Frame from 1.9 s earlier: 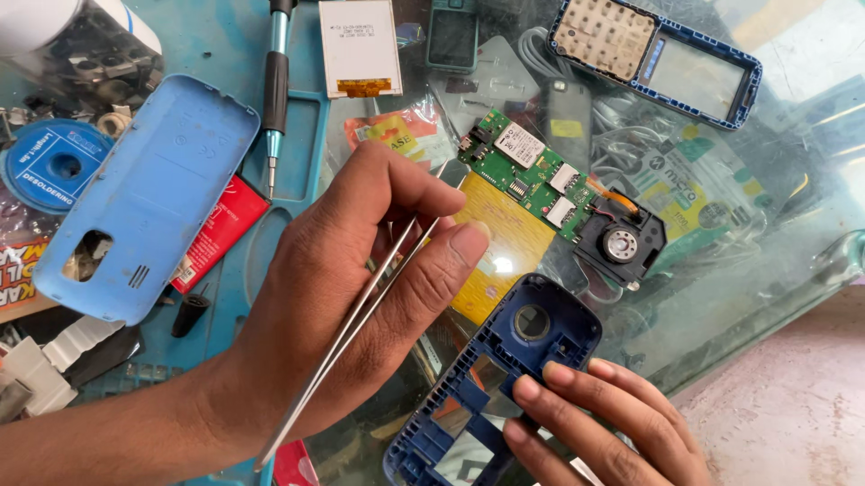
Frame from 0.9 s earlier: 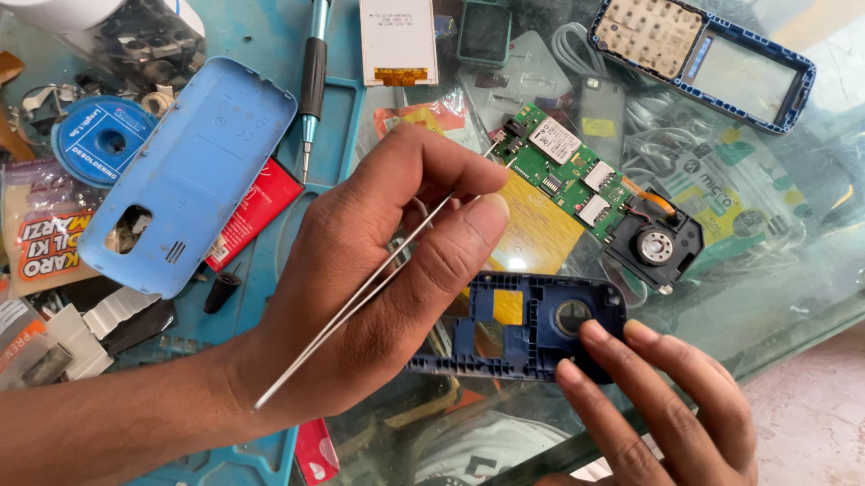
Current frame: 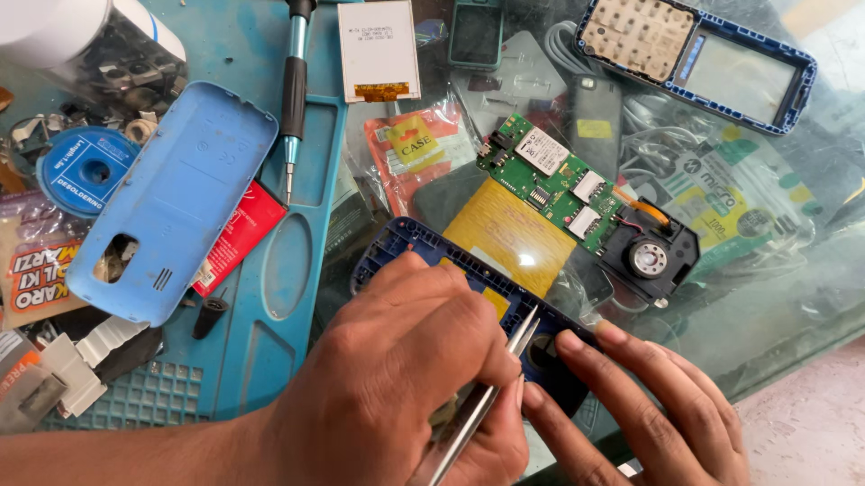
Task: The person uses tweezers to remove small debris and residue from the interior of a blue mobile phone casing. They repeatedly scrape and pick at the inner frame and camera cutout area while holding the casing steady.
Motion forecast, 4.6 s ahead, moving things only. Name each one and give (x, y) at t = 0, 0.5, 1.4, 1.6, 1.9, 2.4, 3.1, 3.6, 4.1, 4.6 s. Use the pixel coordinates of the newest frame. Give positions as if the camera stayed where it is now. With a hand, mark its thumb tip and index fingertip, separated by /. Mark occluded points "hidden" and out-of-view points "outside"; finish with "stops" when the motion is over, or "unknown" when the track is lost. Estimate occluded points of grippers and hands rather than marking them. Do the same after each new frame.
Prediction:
metal tweezers: (476, 402) (466, 383) (429, 386) (448, 383) (453, 374) (456, 383) (473, 390) (495, 385) (488, 390) (476, 386)
left hand: (493, 378)/(481, 370) (484, 356)/(478, 352) (519, 347)/(483, 333) (526, 349)/(487, 339) (528, 346)/(490, 339) (532, 362)/(496, 350) (536, 372)/(507, 361) (520, 365)/(522, 344) (519, 366)/(504, 354) (512, 340)/(499, 347)
right hand: (559, 409)/(525, 385) (559, 412)/(527, 388) (571, 425)/(524, 389) (570, 419)/(528, 388) (564, 423)/(524, 390) (564, 416)/(525, 389) (569, 415)/(527, 386) (554, 406)/(528, 384) (558, 418)/(527, 388) (573, 417)/(532, 387)

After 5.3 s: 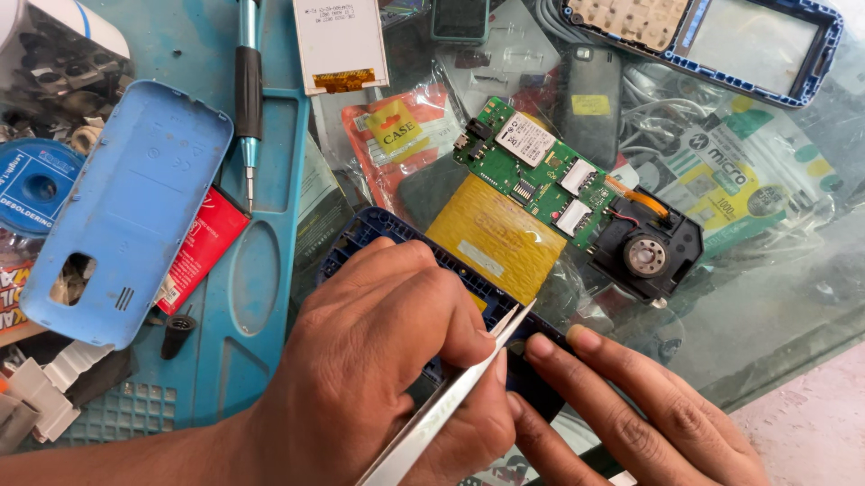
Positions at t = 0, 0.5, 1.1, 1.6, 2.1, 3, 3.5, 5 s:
metal tweezers: (438, 408) (444, 416) (440, 416) (393, 407) (366, 401) (362, 400) (402, 403) (476, 339)
dark blue phone inner frame with camera cutout: (468, 297) (463, 294) (463, 293) (467, 308) (467, 311) (467, 310) (461, 310) (455, 309)
left hand: (495, 365)/(455, 361) (503, 381)/(470, 377) (500, 376)/(469, 377) (465, 332)/(427, 349) (455, 337)/(409, 344) (455, 325)/(414, 331) (451, 347)/(427, 346) (466, 371)/(424, 392)
right hand: (557, 429)/(517, 395) (561, 424)/(517, 395) (544, 406)/(513, 404) (535, 402)/(503, 398) (537, 408)/(502, 400) (540, 420)/(500, 401) (549, 417)/(503, 404) (538, 404)/(503, 400)

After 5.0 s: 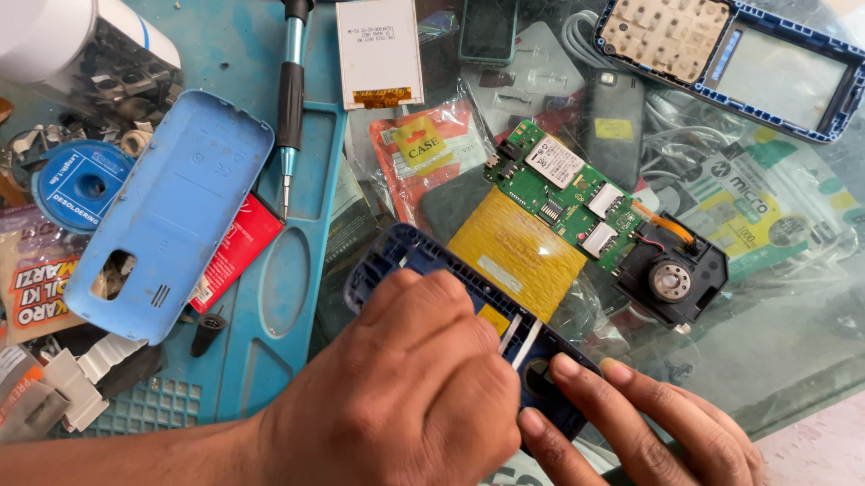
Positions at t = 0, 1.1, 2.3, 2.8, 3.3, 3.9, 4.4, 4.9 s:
metal tweezers: (511, 350) (385, 395) (412, 403) (315, 348) (258, 323) (275, 339) (290, 324) (307, 321)
dark blue phone inner frame with camera cutout: (478, 319) (492, 322) (492, 318) (488, 312) (511, 366) (752, 484) (472, 412) (498, 401)
left hand: (499, 380)/(460, 399) (477, 343)/(431, 349) (498, 353)/(450, 358) (453, 281)/(416, 288) (377, 236)/(348, 245) (402, 259)/(367, 260) (403, 250)/(366, 249) (392, 275)/(363, 257)
right hand: (558, 417)/(525, 411) (558, 410)/(523, 410) (569, 414)/(520, 405) (578, 416)/(532, 395) (610, 449)/(578, 441) (617, 477)/(586, 470) outside outside/(576, 484)

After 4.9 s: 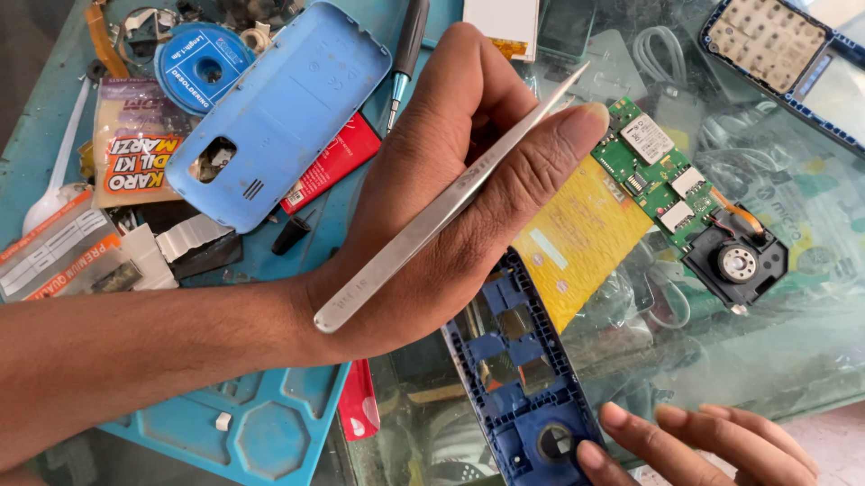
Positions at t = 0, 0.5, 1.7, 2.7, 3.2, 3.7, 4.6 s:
metal tweezers: (450, 203) (436, 209) (455, 215) (455, 196) (483, 321) (519, 340) (526, 353)
dark blue phone inner frame with camera cutout: (519, 371) (581, 323) (537, 361) (581, 325) (533, 331) (552, 322) (553, 320)
left hand: (567, 154)/(503, 160) (562, 160)/(503, 162) (562, 182)/(526, 172) (567, 157)/(514, 154) (560, 233)/(529, 223) (569, 306)/(533, 298) (536, 312)/(508, 317)
right hand: (622, 464)/(590, 452) (579, 452)/(577, 432) (569, 468)/(605, 346) (652, 410)/(616, 366) (595, 400)/(563, 377) (583, 394)/(610, 368) (606, 407)/(574, 377)

